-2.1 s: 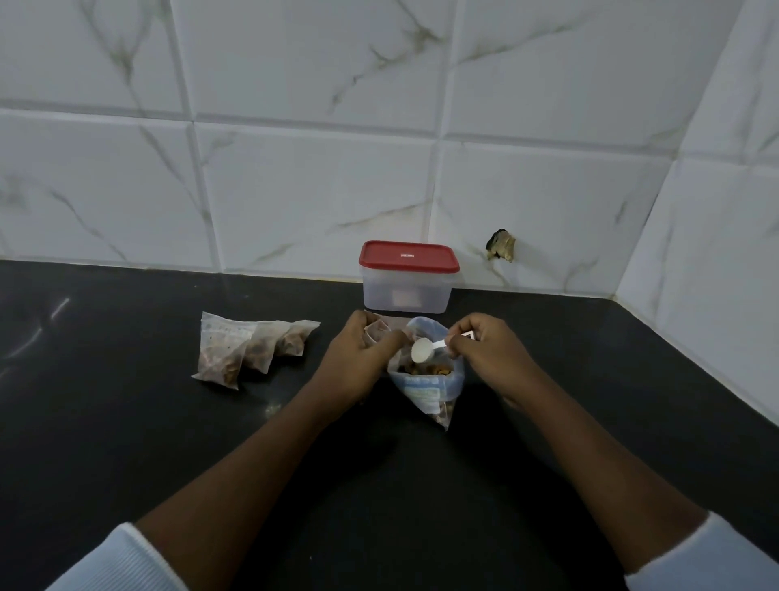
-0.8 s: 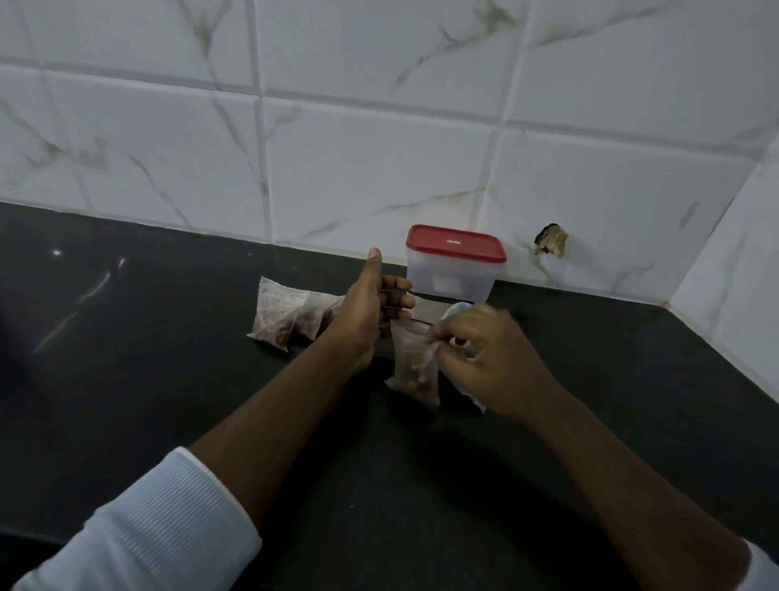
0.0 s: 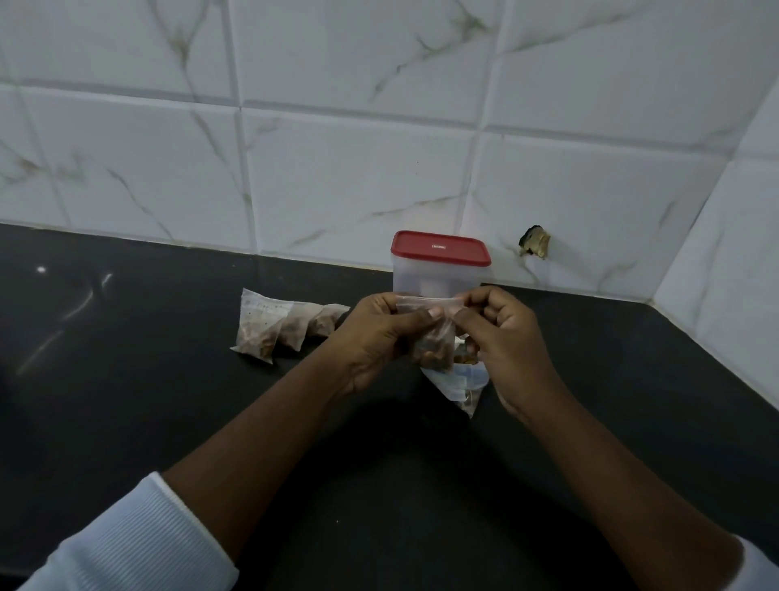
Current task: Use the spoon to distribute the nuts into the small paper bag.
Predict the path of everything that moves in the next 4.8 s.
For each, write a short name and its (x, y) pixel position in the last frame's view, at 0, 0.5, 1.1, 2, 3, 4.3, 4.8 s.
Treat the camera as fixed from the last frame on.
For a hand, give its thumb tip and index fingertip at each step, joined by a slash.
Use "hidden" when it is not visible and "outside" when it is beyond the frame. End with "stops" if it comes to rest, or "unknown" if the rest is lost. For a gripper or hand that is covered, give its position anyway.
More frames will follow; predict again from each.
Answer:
small translucent pouch: (431, 331) (431, 335) (444, 332) (442, 338) (430, 338) (256, 341) (259, 349)
left hand: (435, 317)/(440, 313) (435, 316)/(440, 315) (429, 306)/(441, 308) (425, 303)/(436, 315) (429, 313)/(430, 317) (235, 316)/(233, 312) (387, 327)/(398, 304)
right hand: (457, 310)/(457, 303) (461, 314)/(457, 321) (467, 308)/(464, 320) (460, 316)/(456, 324) (454, 318)/(455, 327) (458, 316)/(476, 351) (463, 318)/(479, 352)

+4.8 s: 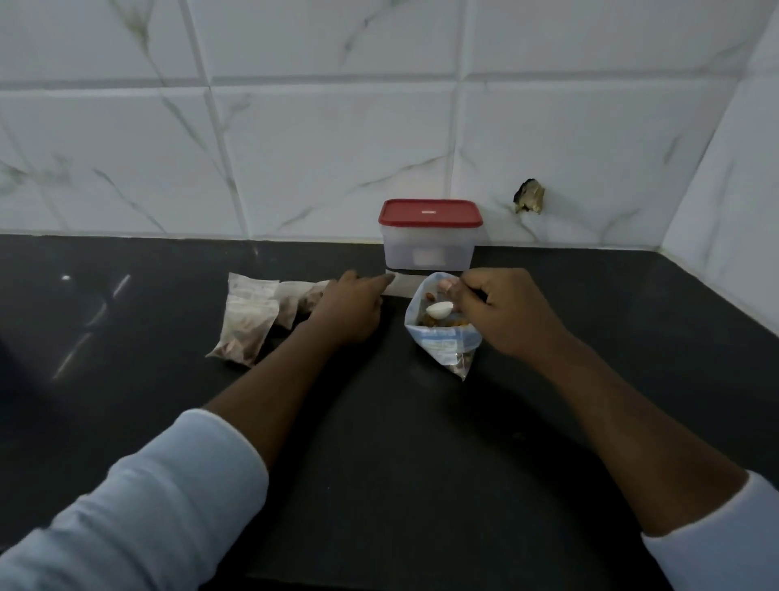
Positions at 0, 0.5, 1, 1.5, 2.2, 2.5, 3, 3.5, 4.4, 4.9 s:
small translucent pouch: (404, 285) (389, 296) (407, 288) (418, 294) (422, 302) (423, 299) (417, 277) (420, 270) (408, 285) (392, 290)
left hand: (378, 298)/(388, 274) (373, 305)/(366, 310) (411, 255)/(417, 276) (421, 281)/(420, 271) (421, 274)/(424, 277) (418, 265)/(423, 267) (389, 267)/(381, 252) (385, 279)/(383, 257) (434, 301)/(420, 275) (415, 298)/(400, 280)
right hand: (447, 281)/(467, 314) (442, 288)/(459, 320) (419, 295)/(421, 284) (439, 284)/(435, 276) (447, 284)/(431, 273) (435, 288)/(431, 275) (447, 275)/(447, 272) (451, 271)/(449, 268) (441, 276)/(435, 261) (474, 304)/(487, 317)

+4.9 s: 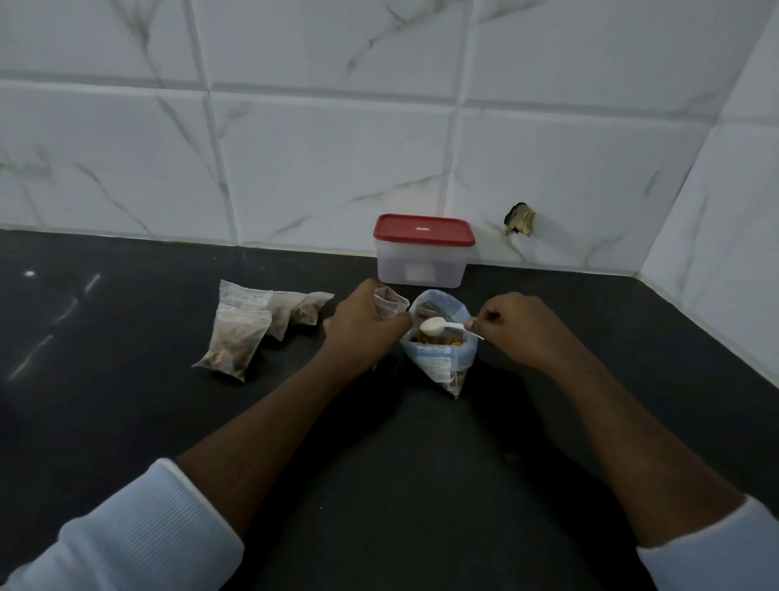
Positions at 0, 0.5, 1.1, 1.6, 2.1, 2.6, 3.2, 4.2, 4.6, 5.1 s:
white plastic spoon: (446, 327) (442, 315) (425, 308) (433, 305) (438, 330) (432, 315) (446, 330) (434, 292) (409, 306) (440, 330)
right hand: (467, 322)/(479, 336) (465, 312)/(461, 317) (444, 305)/(445, 314) (445, 307)/(444, 310) (458, 315)/(448, 319) (447, 311)/(441, 315) (462, 312)/(458, 322) (465, 291)/(455, 292) (441, 309)/(429, 296) (467, 327)/(453, 327)

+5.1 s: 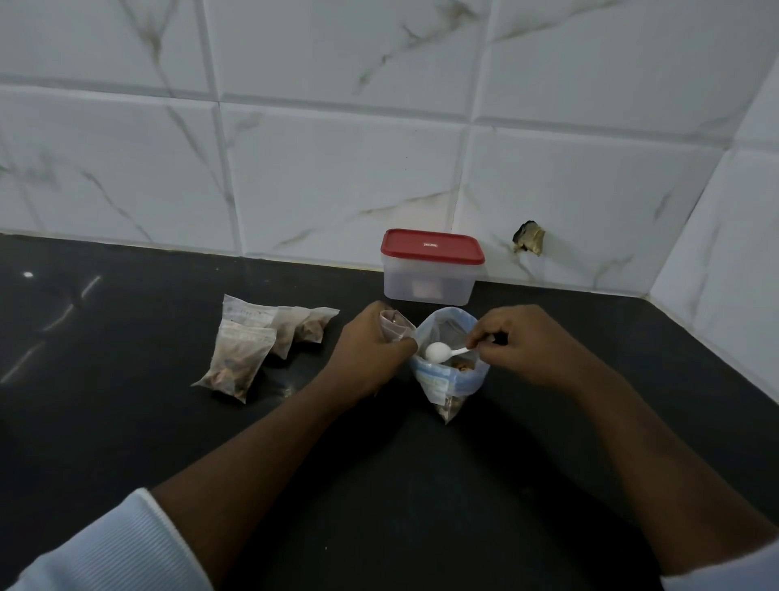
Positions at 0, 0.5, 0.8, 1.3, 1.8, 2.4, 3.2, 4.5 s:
white plastic spoon: (450, 352) (474, 349) (465, 350) (457, 358) (474, 332) (423, 334) (460, 369) (464, 341)
left hand: (410, 341)/(405, 325) (422, 339)/(414, 321) (422, 341)/(414, 323) (421, 340)/(412, 320) (431, 338)/(420, 320) (427, 347)/(417, 326) (419, 344)/(414, 322) (422, 343)/(417, 322)
right hand: (479, 350)/(464, 350) (486, 337)/(473, 342) (480, 339)/(461, 342) (478, 340)/(465, 344) (502, 330)/(490, 328) (461, 339)/(441, 328) (495, 358)/(471, 358) (488, 334)/(467, 338)

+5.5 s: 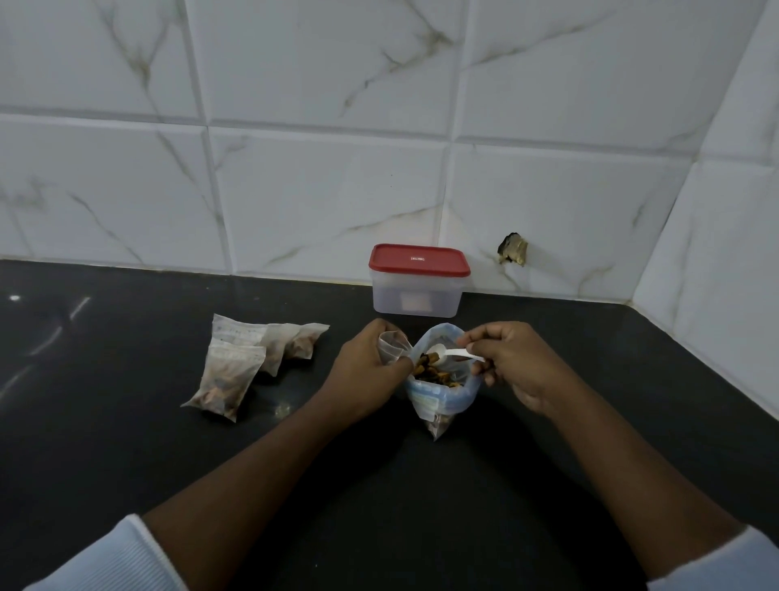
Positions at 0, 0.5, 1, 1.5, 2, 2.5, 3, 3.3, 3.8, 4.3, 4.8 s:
white plastic spoon: (450, 353) (455, 338) (414, 340) (438, 356) (450, 356) (450, 360) (453, 334) (410, 350) (444, 380) (457, 375) (471, 350)
right hand: (474, 348)/(461, 348) (486, 339)/(471, 337) (448, 342)/(429, 332) (463, 355)/(442, 360) (472, 345)/(457, 346) (472, 353)/(459, 353) (481, 336)/(468, 333) (445, 351)/(425, 345) (472, 375)/(452, 375) (481, 365)/(463, 368) (487, 341)/(470, 346)

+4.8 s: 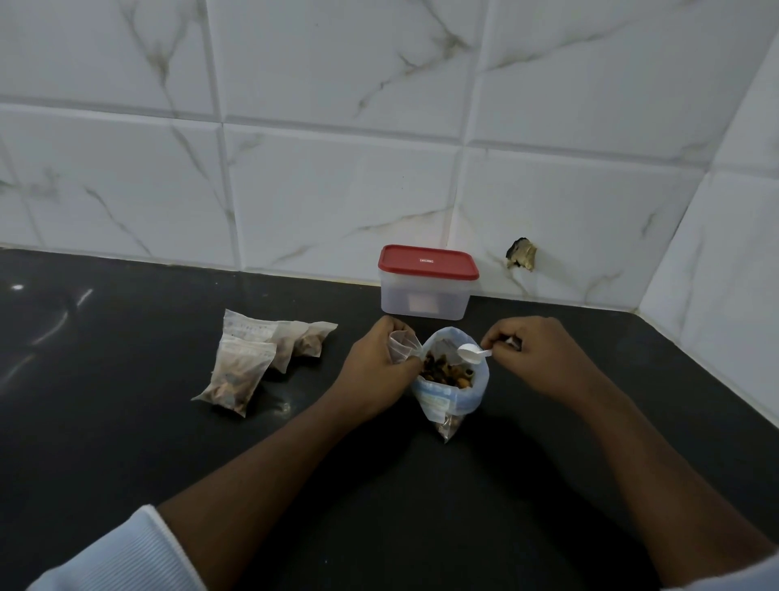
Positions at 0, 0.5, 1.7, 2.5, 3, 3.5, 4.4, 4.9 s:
white plastic spoon: (480, 353) (463, 364) (427, 334) (452, 363) (466, 356) (441, 335) (476, 360) (465, 373)
right hand: (496, 345)/(480, 349) (482, 349)/(466, 352) (463, 340)/(446, 334) (473, 346)/(457, 350) (493, 349)/(478, 350) (472, 333)/(460, 327) (488, 344)/(478, 352) (478, 348)/(471, 354)

